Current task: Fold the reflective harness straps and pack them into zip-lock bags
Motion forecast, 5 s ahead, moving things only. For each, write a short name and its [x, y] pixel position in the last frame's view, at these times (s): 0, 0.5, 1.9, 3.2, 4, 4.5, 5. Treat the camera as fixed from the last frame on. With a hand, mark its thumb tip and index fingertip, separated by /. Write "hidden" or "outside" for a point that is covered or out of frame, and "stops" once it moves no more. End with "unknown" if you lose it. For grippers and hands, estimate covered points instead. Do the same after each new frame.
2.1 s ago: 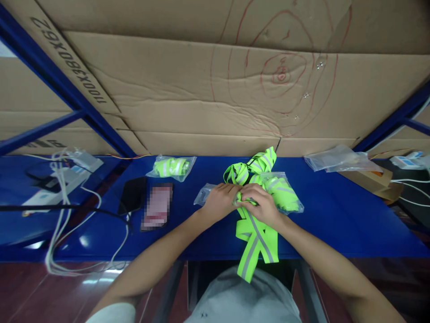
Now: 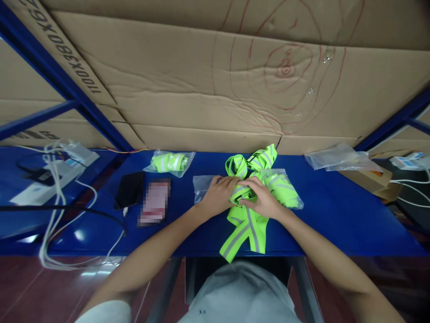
clear zip-lock bag: [207, 188] [211, 180] [216, 193] [215, 193] [216, 194] [217, 194] [213, 187]
folded neon reflective harness: [241, 194] [244, 188] [234, 195] [232, 195] [233, 193] [233, 190] [219, 186]
left hand: [239, 199]/[240, 180] [241, 204]/[247, 174] [241, 200]/[239, 190] [245, 199]/[243, 189] [247, 200]/[243, 183] [247, 200]/[241, 180] [246, 201]/[253, 183]
right hand: [239, 199]/[238, 186] [247, 185]/[246, 174] [242, 196]/[238, 192] [240, 192]/[242, 192] [247, 194]/[240, 187] [248, 190]/[242, 188] [245, 201]/[233, 204]

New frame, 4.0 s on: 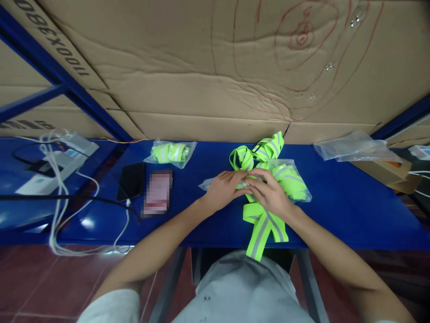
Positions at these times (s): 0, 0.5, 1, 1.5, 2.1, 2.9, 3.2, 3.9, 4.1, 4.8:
clear zip-lock bag: [218, 187] [219, 186] [216, 178] [211, 176] [219, 180] [232, 186] [233, 184] [232, 184] [230, 185] [229, 186]
folded neon reflective harness: [237, 186] [237, 183] [222, 178] [227, 182] [217, 177] [231, 191] [232, 190] [231, 188] [227, 190] [227, 191]
left hand: [252, 193]/[247, 175] [251, 192]/[245, 171] [251, 194]/[258, 175] [238, 192]/[239, 175] [243, 187]/[248, 177] [234, 177]/[240, 162] [237, 173]/[239, 168] [228, 158]/[236, 159] stops
right hand: [252, 186]/[244, 179] [253, 183]/[246, 180] [250, 194]/[237, 196] [239, 199]/[233, 186] [238, 198]/[235, 194] [255, 179]/[254, 175] [259, 174]/[261, 179] [258, 180]/[254, 174] [253, 189]/[246, 182] [253, 182]/[257, 185]

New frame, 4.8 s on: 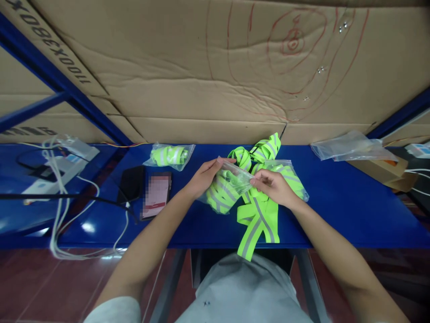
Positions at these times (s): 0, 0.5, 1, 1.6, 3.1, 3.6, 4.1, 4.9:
clear zip-lock bag: [226, 187] [228, 186] [230, 189] [231, 195] [233, 197] [233, 197] [233, 199] [234, 204]
folded neon reflective harness: [224, 192] [227, 192] [228, 195] [229, 201] [232, 202] [231, 202] [232, 203] [233, 209]
left hand: [224, 158]/[234, 162] [224, 158]/[235, 163] [228, 162]/[238, 167] [234, 167]/[244, 171] [234, 168]/[232, 173] [235, 169]/[235, 174] [237, 170]/[236, 177] [246, 185]/[245, 171]

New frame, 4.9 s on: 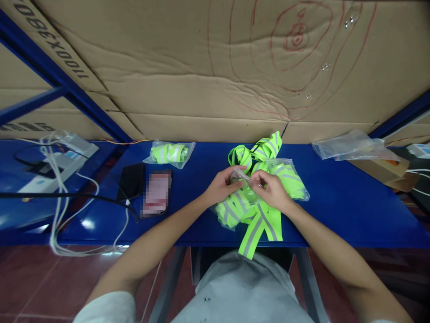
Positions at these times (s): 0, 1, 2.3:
clear zip-lock bag: [235, 203] [237, 207] [233, 214]
folded neon reflective harness: [234, 207] [235, 212] [232, 218]
left hand: [247, 183]/[246, 169] [249, 189]/[251, 172] [253, 201]/[256, 185]

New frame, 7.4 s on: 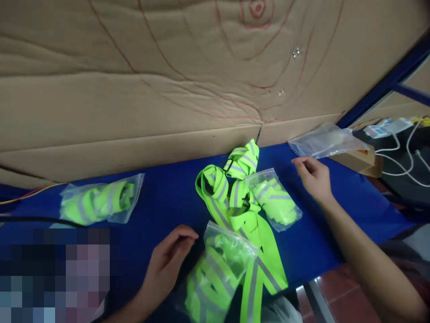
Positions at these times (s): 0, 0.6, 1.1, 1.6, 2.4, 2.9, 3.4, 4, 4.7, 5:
clear zip-lock bag: [216, 272] [216, 272] [216, 272] [215, 280] [201, 269] [201, 269] [172, 240] [151, 219] [146, 225] [146, 225]
folded neon reflective harness: [214, 279] [214, 279] [214, 279] [214, 285] [200, 274] [201, 273] [175, 241] [152, 219] [148, 224] [148, 224]
neon reflective harness with black buckle: [247, 228] [247, 228] [247, 228] [247, 228] [247, 228] [247, 228] [247, 228] [245, 227] [223, 250] [224, 260]
left hand: [193, 236]/[195, 241] [195, 240]/[196, 244] [201, 247]/[204, 250] [212, 287]/[204, 240] [200, 277]/[189, 241] [200, 276]/[196, 244] [180, 254]/[172, 230] [169, 249]/[195, 233] [189, 268]/[170, 240] [188, 267]/[186, 244]
right hand: [298, 162]/[295, 165] [300, 167]/[297, 168] [295, 169]/[293, 170] [259, 176]/[257, 174] [213, 219]/[218, 216] [215, 218]/[220, 215] [234, 199]/[233, 194] [218, 206]/[227, 186] [202, 254]/[195, 236] [206, 251]/[188, 250]

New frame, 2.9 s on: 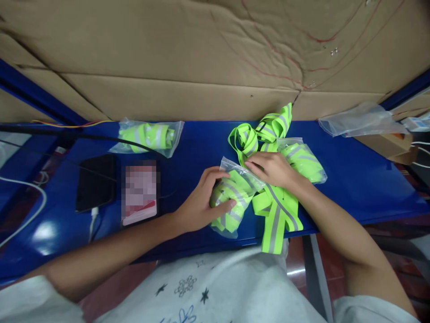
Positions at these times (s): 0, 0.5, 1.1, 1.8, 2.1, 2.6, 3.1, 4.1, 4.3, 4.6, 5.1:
clear zip-lock bag: [234, 196] [217, 165] [198, 148] [193, 152] stops
folded neon reflective harness: [232, 201] [216, 169] [196, 151] [192, 154] stops
neon reflective harness with black buckle: [272, 194] [272, 194] [268, 182] [254, 186] [253, 195] [253, 196] [251, 194] [249, 193] [247, 190] [248, 188] [245, 196]
left hand: [233, 201]/[231, 177] [218, 181]/[217, 156] [206, 180]/[229, 171] [227, 191]/[218, 160] [224, 192]/[224, 174] [226, 190]/[225, 180] [225, 189]/[223, 169] [203, 166]/[220, 171] [201, 165]/[217, 166] [216, 186]/[212, 170] [228, 198]/[229, 184]
right hand: [247, 163]/[247, 166] [271, 144]/[266, 145] [250, 154]/[257, 144] [243, 177]/[239, 162] [247, 175]/[233, 170] [238, 175]/[235, 168] [235, 183]/[229, 174] [263, 185]/[264, 167] [238, 197]/[240, 165] [241, 185]/[242, 159] [234, 204]/[229, 173]

